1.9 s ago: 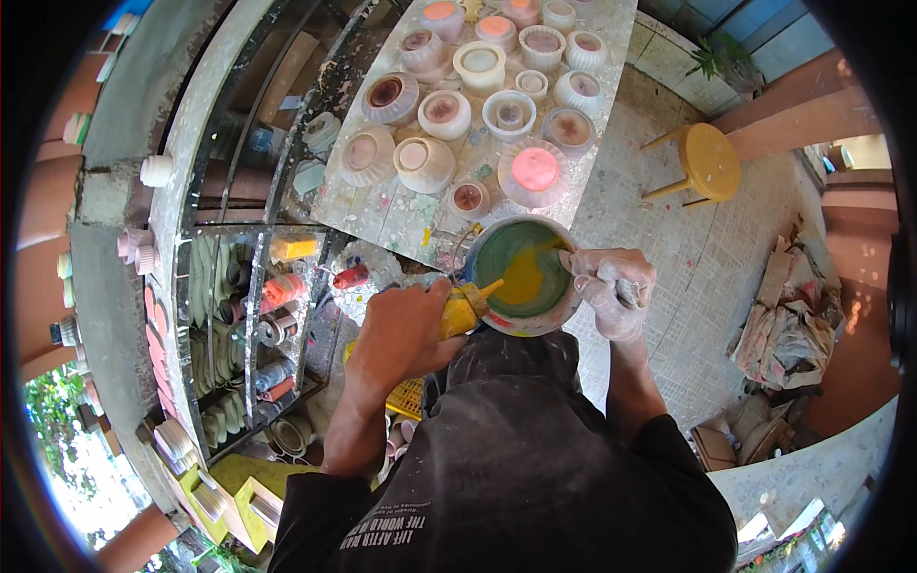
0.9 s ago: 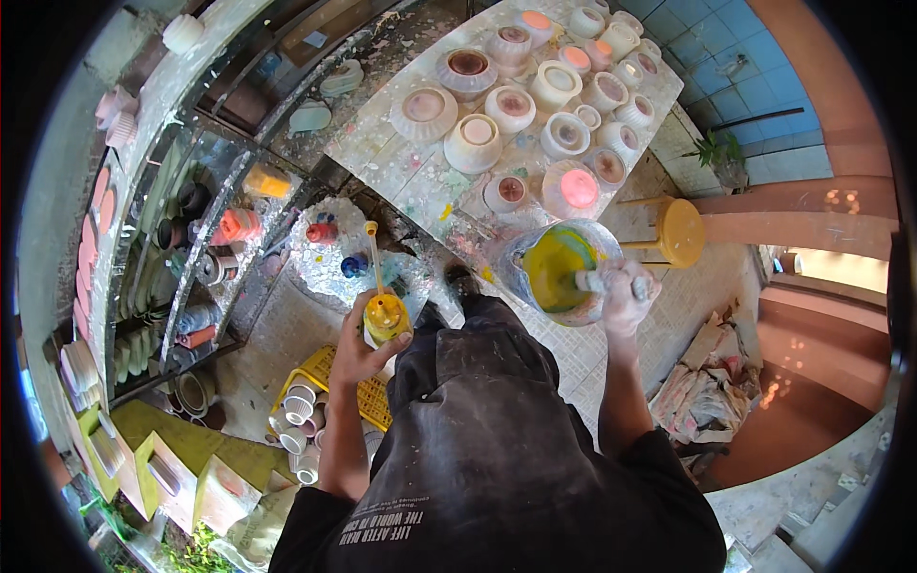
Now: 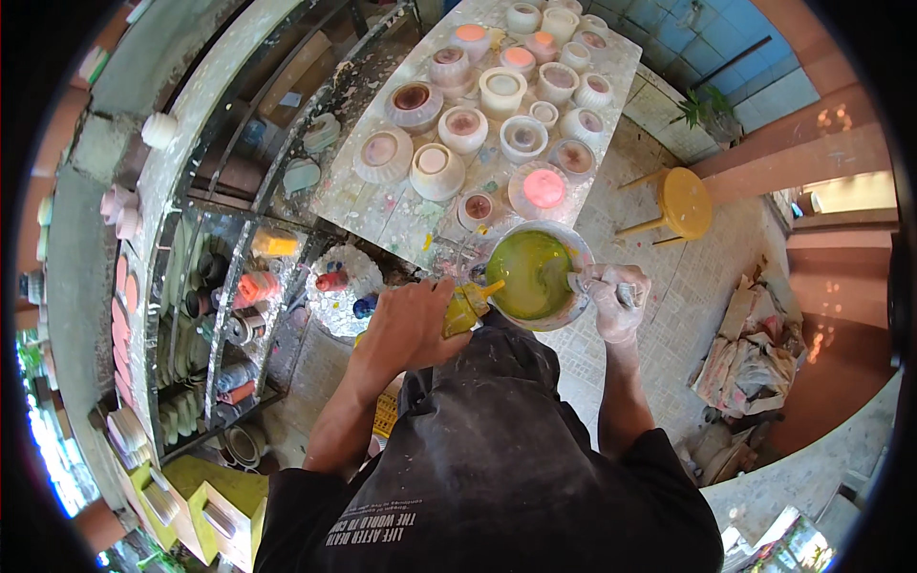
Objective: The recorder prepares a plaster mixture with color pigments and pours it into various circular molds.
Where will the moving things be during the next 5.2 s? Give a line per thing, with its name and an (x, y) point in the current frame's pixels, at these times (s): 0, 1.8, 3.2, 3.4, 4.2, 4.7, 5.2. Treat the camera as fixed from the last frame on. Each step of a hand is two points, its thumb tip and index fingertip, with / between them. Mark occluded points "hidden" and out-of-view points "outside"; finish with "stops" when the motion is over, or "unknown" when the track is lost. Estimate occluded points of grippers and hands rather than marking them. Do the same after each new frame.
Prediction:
yellow pigment squeeze bottle: (456, 309) (338, 361) (339, 322) stops
long paint-stained stirring stick: (593, 285) (537, 286) (570, 298) (552, 306) (625, 326) (643, 345) (276, 227)
left hand: (466, 333)/(447, 286) (353, 361)/(334, 355) (367, 331)/(352, 334) (374, 361)/(379, 362) (366, 369)/(368, 368) (378, 352)/(377, 348) (384, 366)/(387, 363)
right hand: (588, 283)/(595, 290) (645, 249)/(643, 254) (784, 376)/(742, 354) (745, 357)/(714, 340) (756, 369)/(728, 361) (742, 411)/(715, 393) (526, 275)/(510, 243)

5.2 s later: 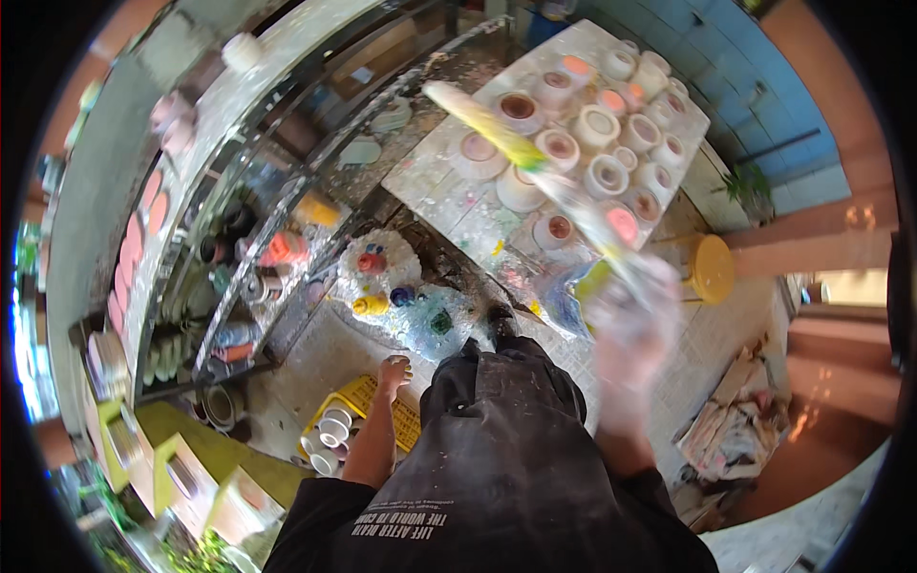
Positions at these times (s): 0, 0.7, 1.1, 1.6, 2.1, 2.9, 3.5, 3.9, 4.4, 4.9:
long paint-stained stirring stick: (545, 173) (427, 185) (417, 188) stops
plastic mixing pitcher: (576, 298) (576, 298) (576, 298) (576, 298) (576, 298) (576, 298) (584, 307) (605, 296) (635, 300) (634, 286)
left hand: (406, 360)/(408, 358) (451, 468)/(444, 463) (406, 444)/(409, 439) (385, 396)/(394, 395) (433, 404)/(438, 413) (494, 426)/(486, 429) (485, 399)/(487, 401) (468, 310)/(466, 313) (552, 267)/(538, 222) (552, 264)/(542, 215)
right hand: (653, 294)/(640, 265) (469, 200)/(464, 202) (452, 286)/(449, 290) (690, 354)/(678, 344) (644, 330)/(631, 321) (665, 276)/(655, 291) (643, 324)/(638, 331) (654, 344)/(653, 346) (662, 369)/(669, 356) (669, 338)/(664, 346)

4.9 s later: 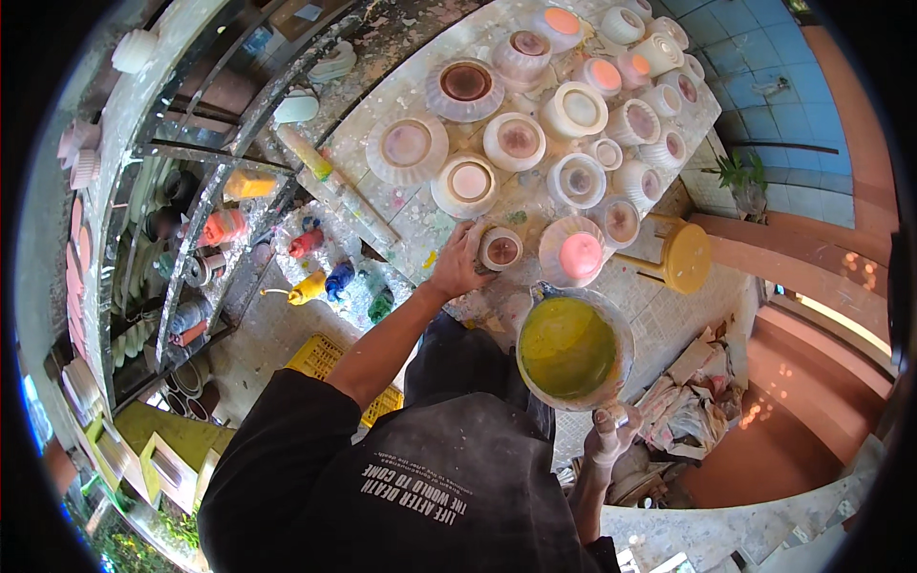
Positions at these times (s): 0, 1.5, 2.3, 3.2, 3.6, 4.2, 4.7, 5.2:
plastic mixing pitcher: (575, 350) (547, 321) (548, 322) (549, 322) (554, 324) (588, 335) (569, 302) (529, 256)
left hand: (495, 273)/(487, 217) (472, 274)/(476, 225) (473, 273)/(477, 226) (474, 272)/(478, 225) (474, 273)/(478, 226) (431, 245)/(426, 219) (430, 233)/(417, 210) (428, 234)/(418, 215)
right hand: (601, 413)/(599, 403) (573, 371)/(579, 390) (575, 365)/(579, 378) (575, 365)/(580, 379) (584, 370)/(586, 386) (627, 407)/(622, 398) (601, 394)/(626, 371) (578, 332)/(594, 347)

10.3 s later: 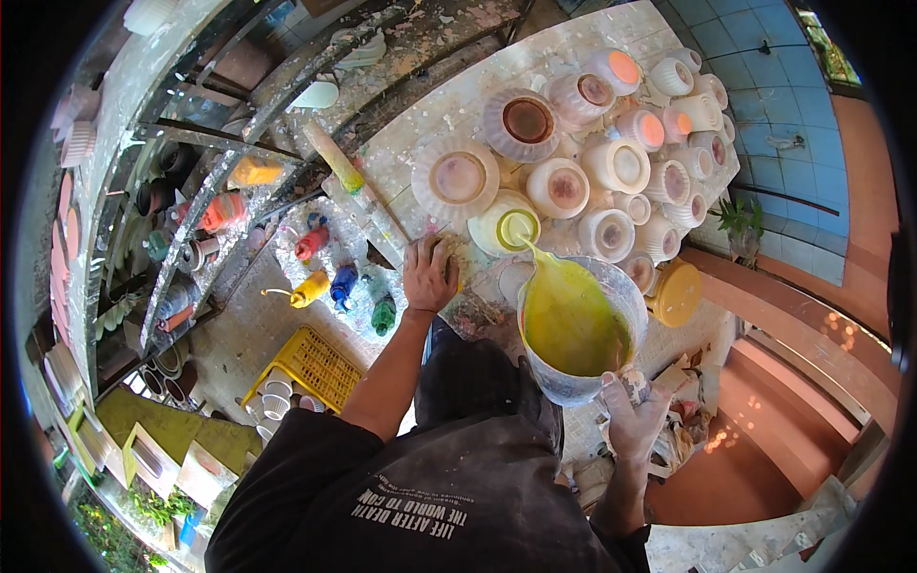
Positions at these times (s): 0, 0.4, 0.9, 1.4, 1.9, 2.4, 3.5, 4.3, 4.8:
plastic mixing pitcher: (582, 328) (580, 328) (582, 330) (589, 329) (622, 360) (650, 291) (582, 217) stops
right hand: (606, 377)/(611, 396) (605, 376)/(610, 392) (605, 378)/(611, 395) (611, 383)/(618, 401) (663, 448)/(664, 437) (712, 390)/(730, 360) (645, 249)/(646, 249) (629, 241)/(644, 252) (633, 246)/(633, 232)

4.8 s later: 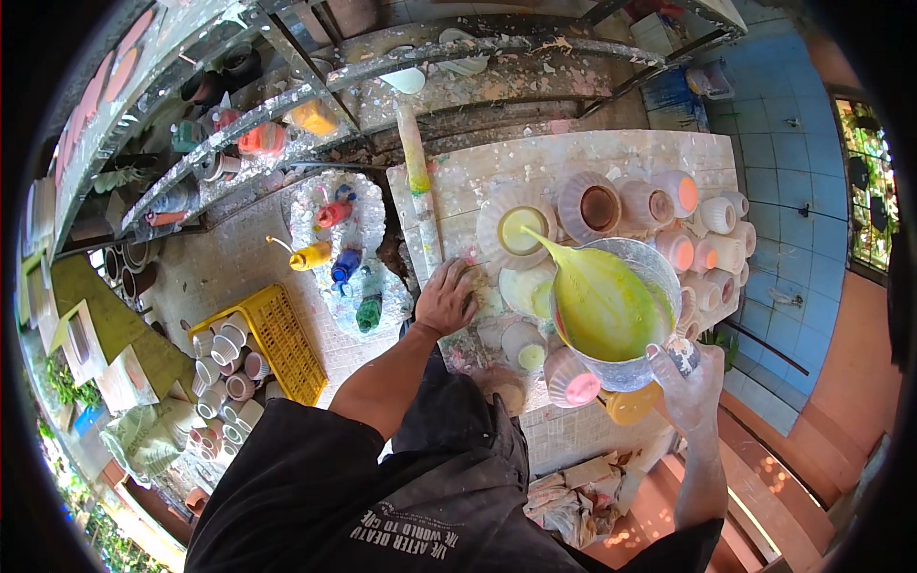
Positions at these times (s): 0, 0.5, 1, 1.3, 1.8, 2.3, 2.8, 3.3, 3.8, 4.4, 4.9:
plastic mixing pitcher: (616, 312) (614, 310) (614, 310) (614, 309) (614, 307) (614, 308) (614, 306) (614, 305) (611, 303) (627, 300) (665, 296)
right hand: (651, 354)/(654, 343) (648, 351)/(649, 341) (648, 351)/(651, 339) (649, 350)/(652, 336) (650, 346)/(652, 334) (650, 348)/(652, 335) (650, 344)/(650, 338) (651, 345)/(655, 328) (648, 343)/(650, 338) (670, 343)/(673, 359) (709, 319)/(707, 346)

